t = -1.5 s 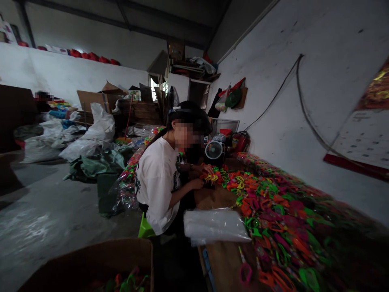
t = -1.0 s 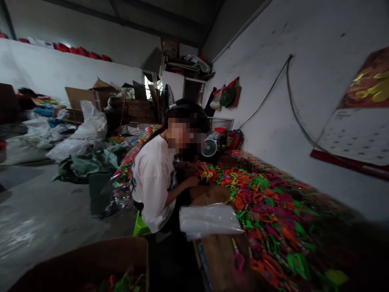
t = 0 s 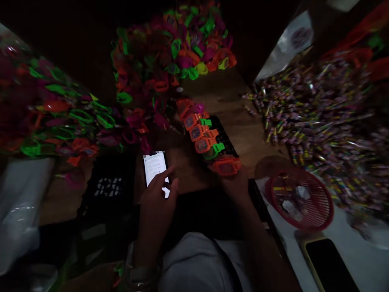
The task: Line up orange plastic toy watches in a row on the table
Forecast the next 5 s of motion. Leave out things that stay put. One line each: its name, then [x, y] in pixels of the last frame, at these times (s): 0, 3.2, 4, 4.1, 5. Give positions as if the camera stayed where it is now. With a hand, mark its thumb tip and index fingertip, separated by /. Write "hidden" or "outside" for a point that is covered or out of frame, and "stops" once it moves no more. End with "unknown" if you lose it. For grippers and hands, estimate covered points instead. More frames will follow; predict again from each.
orange plastic toy watch: [226, 167] [214, 158] [209, 164] stops
left hand: [177, 181]/[175, 171] [220, 166]/[216, 151] [64, 229]/[56, 221] [62, 230]/[53, 222] [53, 228]/[37, 223]
right hand: [208, 168]/[214, 164] [210, 163]/[205, 168] [166, 213]/[155, 203] [166, 210]/[155, 200] [163, 201]/[152, 188]

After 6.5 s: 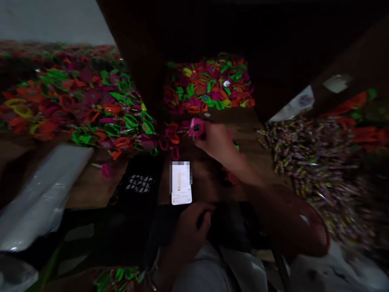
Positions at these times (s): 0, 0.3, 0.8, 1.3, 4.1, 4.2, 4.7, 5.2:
pink plastic toy watch: [197, 128] [308, 200] [256, 193] [247, 187] [238, 188] stops
left hand: [208, 214]/[215, 211] [216, 212]/[221, 209] [227, 234]/[234, 230] [223, 229]/[229, 225] [192, 217]/[197, 215] [187, 214]/[194, 214] [186, 211]/[194, 203] [188, 211]/[195, 202]
right hand: [199, 139]/[199, 135] [277, 188]/[280, 187] [237, 190]/[239, 184] [232, 187]/[233, 187] [197, 202]/[192, 196] [196, 201]/[189, 197] [196, 204]/[188, 188] [194, 200]/[186, 189]

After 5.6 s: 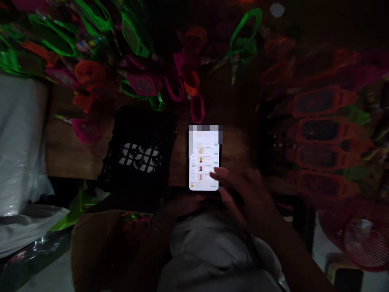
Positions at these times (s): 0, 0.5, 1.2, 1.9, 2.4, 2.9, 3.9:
right hand: [222, 188]/[213, 172] [222, 191]/[209, 174] [221, 179]/[216, 153] [219, 154]/[229, 115] [223, 158]/[234, 121] [227, 184]/[237, 154] [219, 177]/[215, 152]

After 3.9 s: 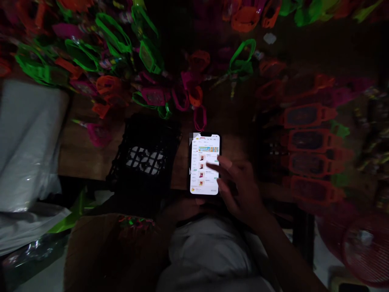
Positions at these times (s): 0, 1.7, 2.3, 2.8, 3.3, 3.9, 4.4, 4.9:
pink plastic toy watch: hidden hidden hidden hidden hidden [298, 219] outside [330, 106]

